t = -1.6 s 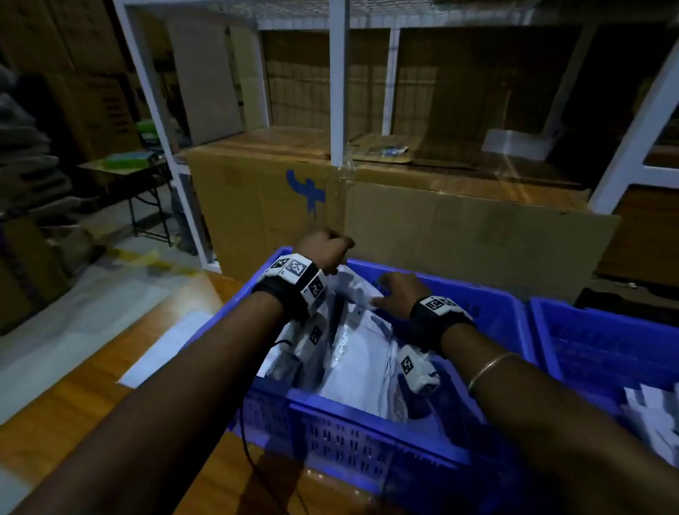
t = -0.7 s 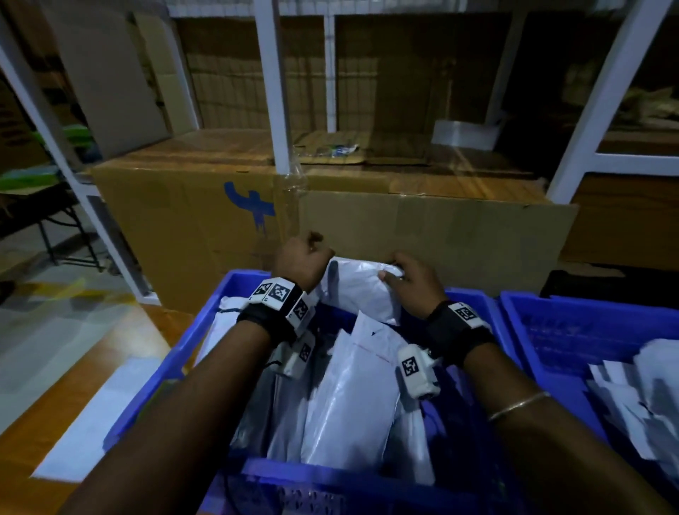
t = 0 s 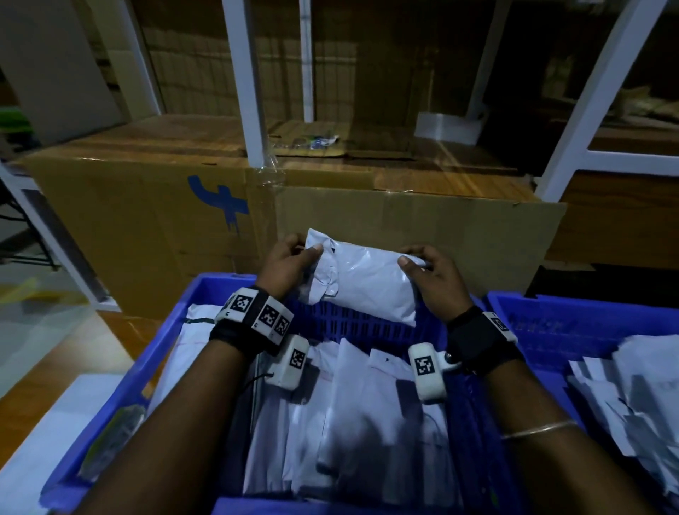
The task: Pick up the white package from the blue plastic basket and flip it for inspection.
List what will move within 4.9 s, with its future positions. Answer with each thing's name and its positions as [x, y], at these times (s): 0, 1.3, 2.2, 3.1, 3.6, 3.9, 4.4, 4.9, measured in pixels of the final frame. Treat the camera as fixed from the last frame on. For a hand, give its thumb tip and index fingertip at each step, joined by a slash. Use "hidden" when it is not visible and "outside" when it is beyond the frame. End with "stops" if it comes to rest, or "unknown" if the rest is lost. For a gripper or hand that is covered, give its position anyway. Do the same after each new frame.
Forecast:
small white package with barcode label: [361, 278] [365, 274] [363, 265] [375, 253] [363, 283] [366, 294] [375, 271] [371, 321]
left hand: [318, 247]/[318, 250] [317, 276]/[325, 256] [311, 243]/[319, 237] [328, 258]/[333, 255] [337, 254]/[342, 249] [344, 254]/[340, 236] [345, 285]/[347, 264] [361, 315]/[358, 298]
right hand: [400, 258]/[400, 255] [400, 266]/[401, 265] [397, 261]/[411, 240] [409, 256]/[417, 242] [385, 284]/[394, 244] [379, 277]/[381, 259] [398, 269]/[431, 236] [388, 317]/[376, 284]

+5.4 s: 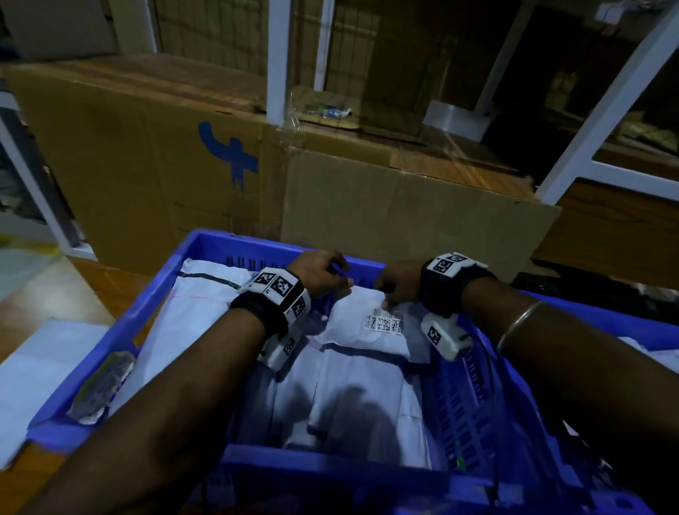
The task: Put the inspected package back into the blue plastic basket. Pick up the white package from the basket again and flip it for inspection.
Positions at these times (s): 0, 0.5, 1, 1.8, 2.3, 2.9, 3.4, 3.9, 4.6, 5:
small white package with barcode label: [377, 325] [361, 333] [357, 339] [396, 343] stops
long white package with barcode label: [358, 401] [358, 401] [358, 401] [358, 401] [360, 427] [380, 359] [382, 295] [372, 288] [369, 256] [358, 259]
left hand: [353, 281]/[345, 269] [357, 284]/[349, 277] [357, 284]/[350, 279] [360, 283]/[351, 277] [363, 282]/[353, 275] [351, 274]/[354, 270] [354, 250]/[347, 262] [352, 235]/[343, 243] [319, 204]/[316, 214] [319, 221]/[325, 228]
right hand: [384, 306]/[380, 299] [379, 321]/[385, 309] [376, 352]/[371, 330] [359, 401]/[340, 388] [362, 421]/[344, 407] [382, 340]/[374, 333] [400, 259]/[399, 254] [385, 251]/[383, 247] [375, 267]/[384, 252] [378, 288]/[377, 267]

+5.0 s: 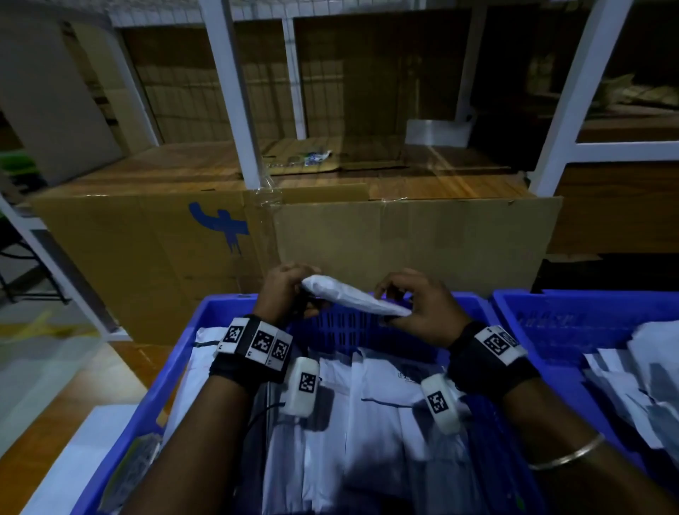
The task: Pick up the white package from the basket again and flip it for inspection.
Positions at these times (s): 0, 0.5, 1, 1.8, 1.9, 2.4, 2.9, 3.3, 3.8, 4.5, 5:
long white package with barcode label: [355, 297] [364, 323] [372, 321] [368, 307] [369, 306] [372, 275] [388, 263] [372, 279] [357, 273] [371, 312] [380, 326]
left hand: [313, 267]/[319, 273] [318, 300]/[329, 274] [326, 296]/[328, 279] [296, 265]/[298, 273] [293, 264]/[296, 272] [293, 250]/[297, 262] [320, 283]/[320, 283] [312, 266]/[315, 271] [287, 258]/[292, 257] [303, 271]/[310, 284] [327, 279]/[327, 294]
right hand: [384, 321]/[378, 301] [377, 319]/[377, 291] [400, 301]/[396, 299] [412, 279]/[419, 281] [416, 276]/[421, 277] [436, 249]/[427, 247] [454, 243]/[444, 241] [436, 249]/[426, 246] [421, 297]/[420, 243] [412, 288]/[421, 275] [386, 307]/[388, 300]

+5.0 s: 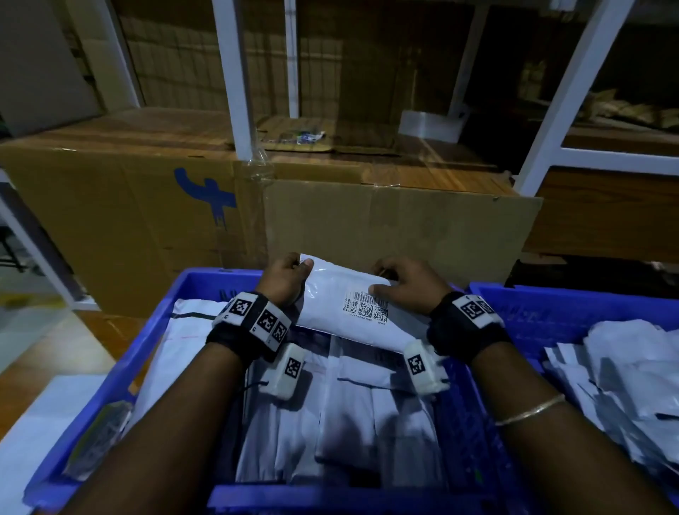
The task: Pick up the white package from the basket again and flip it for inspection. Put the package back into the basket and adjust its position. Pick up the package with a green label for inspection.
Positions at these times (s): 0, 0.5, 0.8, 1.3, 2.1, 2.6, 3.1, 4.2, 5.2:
long white package with barcode label: [363, 308] [369, 337] [367, 354] [367, 361] [365, 364] [373, 364] stops
white package with greenish barcode label: [407, 437] [407, 437] [407, 437] [407, 437] [407, 437] [407, 437] [411, 464] [371, 360] [371, 306]
left hand: [314, 259]/[312, 274] [328, 275]/[317, 277] [335, 282]/[326, 285] [331, 276]/[324, 283] [341, 282]/[334, 290] [351, 289]/[334, 302] [352, 290]/[342, 302] [361, 286]/[364, 298] [342, 276]/[335, 289]
right hand: [369, 290]/[372, 284] [375, 314]/[370, 306] [374, 331]/[370, 322] [357, 380]/[361, 341] [373, 377]/[367, 360] [394, 443]/[375, 446] [400, 459]/[384, 464] [372, 330]/[368, 320] [400, 269]/[401, 274]

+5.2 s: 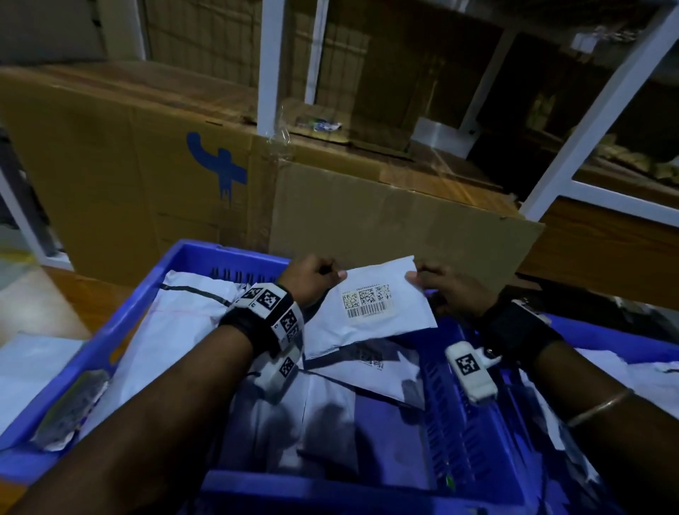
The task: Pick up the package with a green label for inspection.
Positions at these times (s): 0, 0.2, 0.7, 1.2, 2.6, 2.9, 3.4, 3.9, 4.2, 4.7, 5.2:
white package with greenish barcode label: [368, 305] [360, 304] [365, 299] [371, 294] [370, 278] [373, 278] [361, 296] [363, 285] [364, 304] [378, 297] [382, 284]
left hand: [344, 271]/[335, 283] [337, 270]/[329, 279] [337, 271]/[324, 281] [328, 263]/[324, 264] [338, 255]/[339, 247] [342, 251]/[337, 234] [347, 253]/[344, 258] [344, 279]/[347, 267] [348, 295]/[351, 284] [328, 266]/[322, 272] [322, 250]/[316, 260]
right hand: [404, 272]/[403, 278] [391, 285]/[394, 271] [391, 286]/[400, 269] [398, 267]/[402, 270] [383, 292]/[390, 276] [379, 279]/[384, 275] [381, 272]/[386, 261] [387, 280]/[409, 242] [381, 275]/[391, 253] [409, 263]/[408, 270] [421, 252]/[416, 257]

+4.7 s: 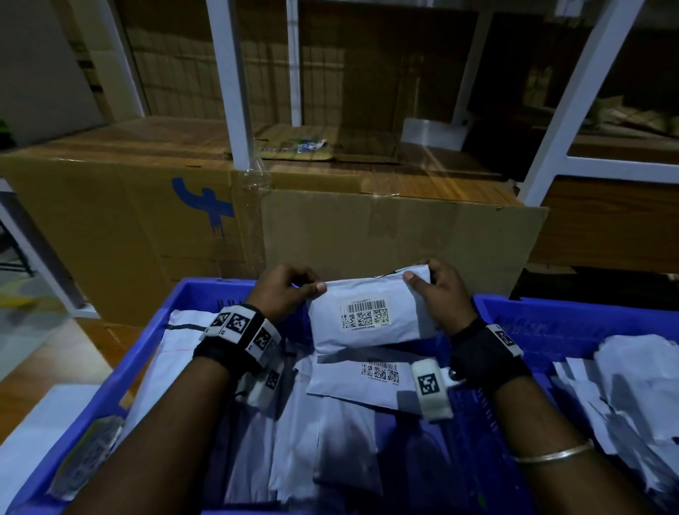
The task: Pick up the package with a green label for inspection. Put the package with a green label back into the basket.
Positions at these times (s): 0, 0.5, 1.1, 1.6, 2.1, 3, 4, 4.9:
white package with greenish barcode label: [372, 311] [375, 297] [394, 279] [381, 292] [365, 303] [349, 332] [356, 356] [345, 365]
left hand: [324, 284]/[319, 291] [316, 269]/[312, 280] [330, 302]/[327, 309] [325, 267]/[325, 281] [309, 264]/[310, 274] [333, 279]/[330, 290] [327, 295]/[325, 295] [335, 288]/[325, 303]
right hand: [404, 270]/[406, 277] [415, 257]/[413, 262] [442, 253]/[442, 259] [427, 259]/[424, 261] [411, 268]/[409, 270] [366, 318]/[366, 296] [370, 327]/[366, 329] [353, 399]/[348, 345]

